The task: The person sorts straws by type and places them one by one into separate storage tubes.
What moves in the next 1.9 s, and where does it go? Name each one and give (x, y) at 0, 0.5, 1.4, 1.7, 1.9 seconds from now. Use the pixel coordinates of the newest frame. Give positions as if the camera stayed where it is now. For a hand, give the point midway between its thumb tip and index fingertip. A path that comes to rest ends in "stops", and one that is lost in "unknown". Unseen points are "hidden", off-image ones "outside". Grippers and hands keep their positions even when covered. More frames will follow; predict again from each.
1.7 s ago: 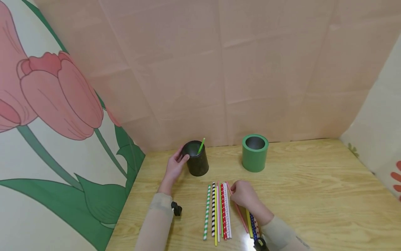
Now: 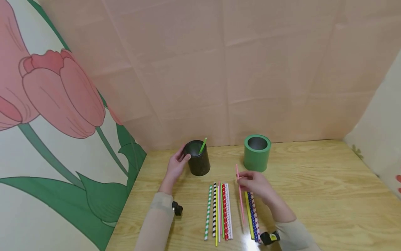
pink plastic straw: (240, 193) (237, 180) (217, 153) (217, 148) (217, 142)
right hand: (246, 179) (245, 170) (232, 144) (231, 140) (231, 136)

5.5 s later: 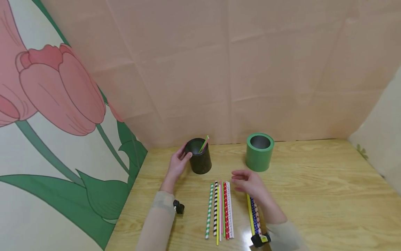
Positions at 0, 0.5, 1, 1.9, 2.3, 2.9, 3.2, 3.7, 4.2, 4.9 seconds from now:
white plastic straw: (232, 211) (232, 211) (231, 210) (234, 210) (236, 210) (235, 210) (235, 211) (236, 211) (236, 210) (236, 200)
right hand: (239, 177) (238, 191) (238, 194) (239, 196) (240, 197) (241, 197) (240, 198) (240, 199) (240, 198) (240, 184)

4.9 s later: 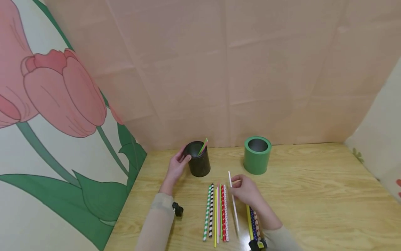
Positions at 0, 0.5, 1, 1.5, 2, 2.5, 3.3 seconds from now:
white plastic straw: (234, 202) (227, 179) (223, 157) (214, 141) (208, 143) (207, 142) (203, 148)
right hand: (238, 186) (236, 165) (236, 149) (226, 136) (217, 141) (215, 142) (215, 144)

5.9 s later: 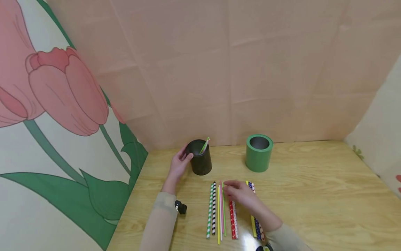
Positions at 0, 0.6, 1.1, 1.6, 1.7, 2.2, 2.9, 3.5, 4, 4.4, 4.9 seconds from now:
red patterned paper straw: (232, 211) (239, 215) (245, 217) stops
white patterned paper straw: (235, 211) (243, 216) (245, 191) stops
right hand: (232, 186) (230, 193) (229, 194) (228, 195) (228, 196) (228, 198) (230, 198) (232, 199) (231, 197) (230, 195) (230, 191)

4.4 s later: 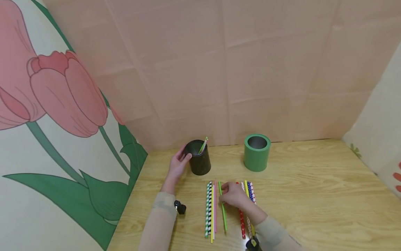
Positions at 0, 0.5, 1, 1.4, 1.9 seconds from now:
green plastic straw: (223, 208) (222, 203) (224, 193) (225, 183) (223, 177)
right hand: (229, 195) (228, 190) (230, 180) (232, 174) (232, 168)

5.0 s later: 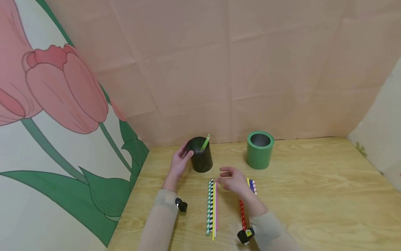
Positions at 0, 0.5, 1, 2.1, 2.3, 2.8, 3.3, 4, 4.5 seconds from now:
right hand: (226, 174) (226, 191) (224, 193) (224, 193) (224, 193) (227, 194) stops

